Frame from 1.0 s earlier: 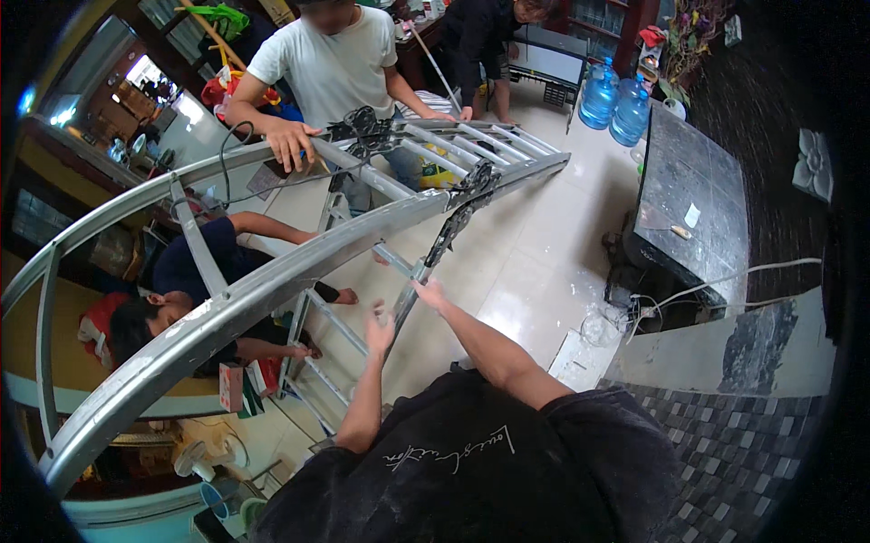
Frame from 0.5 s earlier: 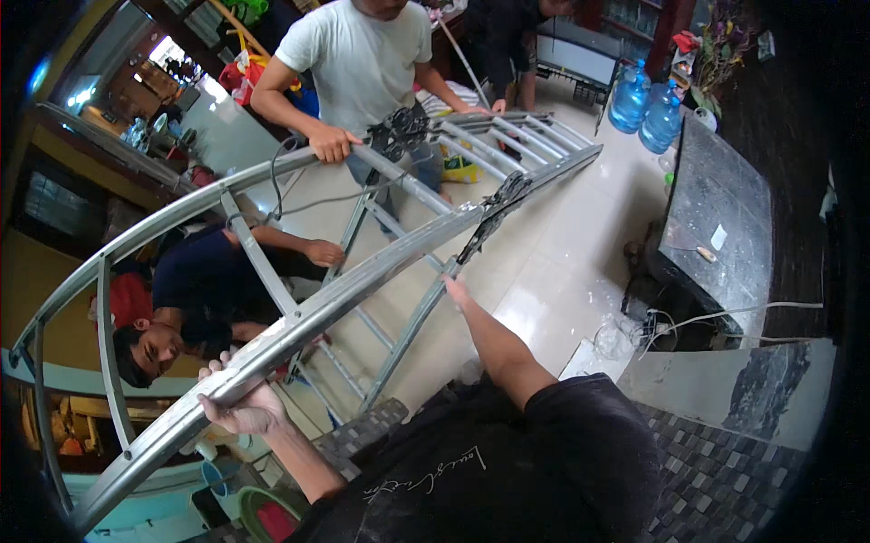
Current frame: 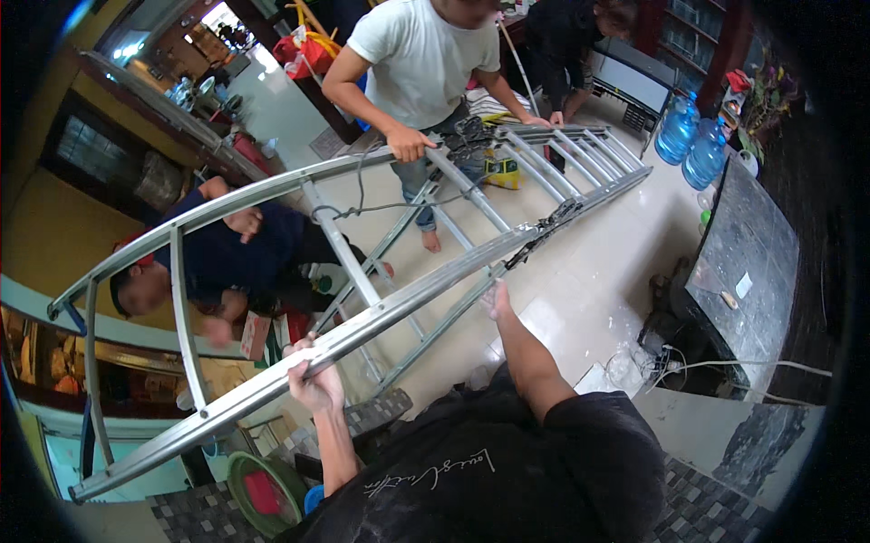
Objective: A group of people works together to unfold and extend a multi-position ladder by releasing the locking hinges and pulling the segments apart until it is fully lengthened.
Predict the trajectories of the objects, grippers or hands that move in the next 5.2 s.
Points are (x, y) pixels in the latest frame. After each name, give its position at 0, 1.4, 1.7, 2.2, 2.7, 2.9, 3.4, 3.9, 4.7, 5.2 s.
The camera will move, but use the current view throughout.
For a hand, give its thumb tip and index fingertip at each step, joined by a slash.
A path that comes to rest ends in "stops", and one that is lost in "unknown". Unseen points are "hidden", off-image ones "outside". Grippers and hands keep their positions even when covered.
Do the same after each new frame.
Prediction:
aluminum multi-position folding ladder: (428, 244) (428, 237) (425, 235) (435, 239) (436, 241) (436, 246) (443, 251) (441, 249) (442, 264) (438, 264)
left hand: (301, 363)/(295, 357) (349, 338)/(367, 326) (315, 348)/(324, 345) (321, 346)/(333, 345) (349, 366)/(356, 364) (365, 374)/(370, 371) (404, 391)/(405, 388) (412, 397)/(413, 395) (418, 336)/(404, 321) (420, 338)/(406, 321)
right hand: (495, 273)/(482, 278) (449, 257)/(451, 268) (447, 257)/(450, 268) (441, 265)/(445, 278) (441, 276)/(440, 287) (439, 281)/(445, 289) (444, 284)/(451, 291) (445, 288)/(452, 295) (450, 287)/(451, 293) (469, 313)/(471, 314)

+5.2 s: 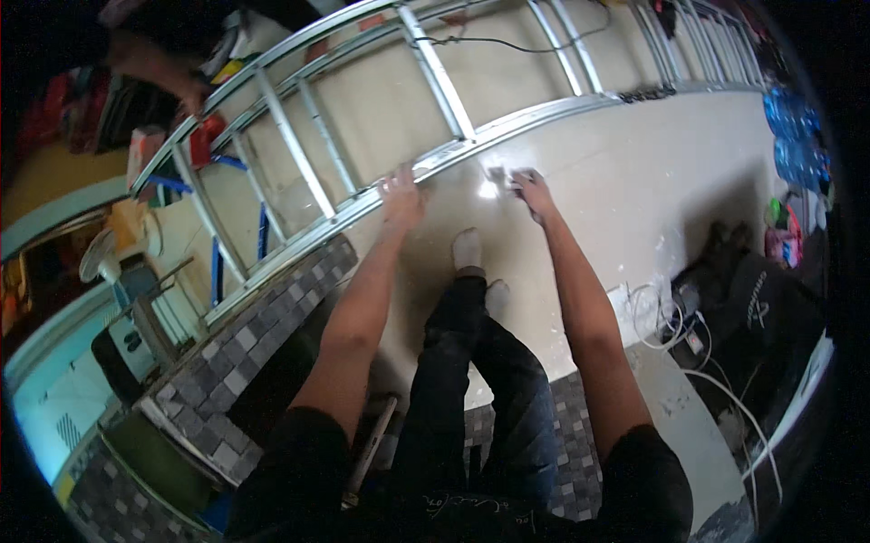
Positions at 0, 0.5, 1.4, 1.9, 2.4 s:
aluminum multi-position folding ladder: (483, 81) (480, 71) (468, 58) (452, 50) (425, 3)
left hand: (424, 193)/(408, 161) (419, 184)/(414, 159) (420, 175)/(416, 152) (409, 196)/(396, 163) (273, 141)/(229, 109)
right hand: (513, 174)/(514, 175) (557, 293)/(557, 293) (558, 267)/(555, 268) (495, 198)/(492, 198) (605, 354)/(602, 352)

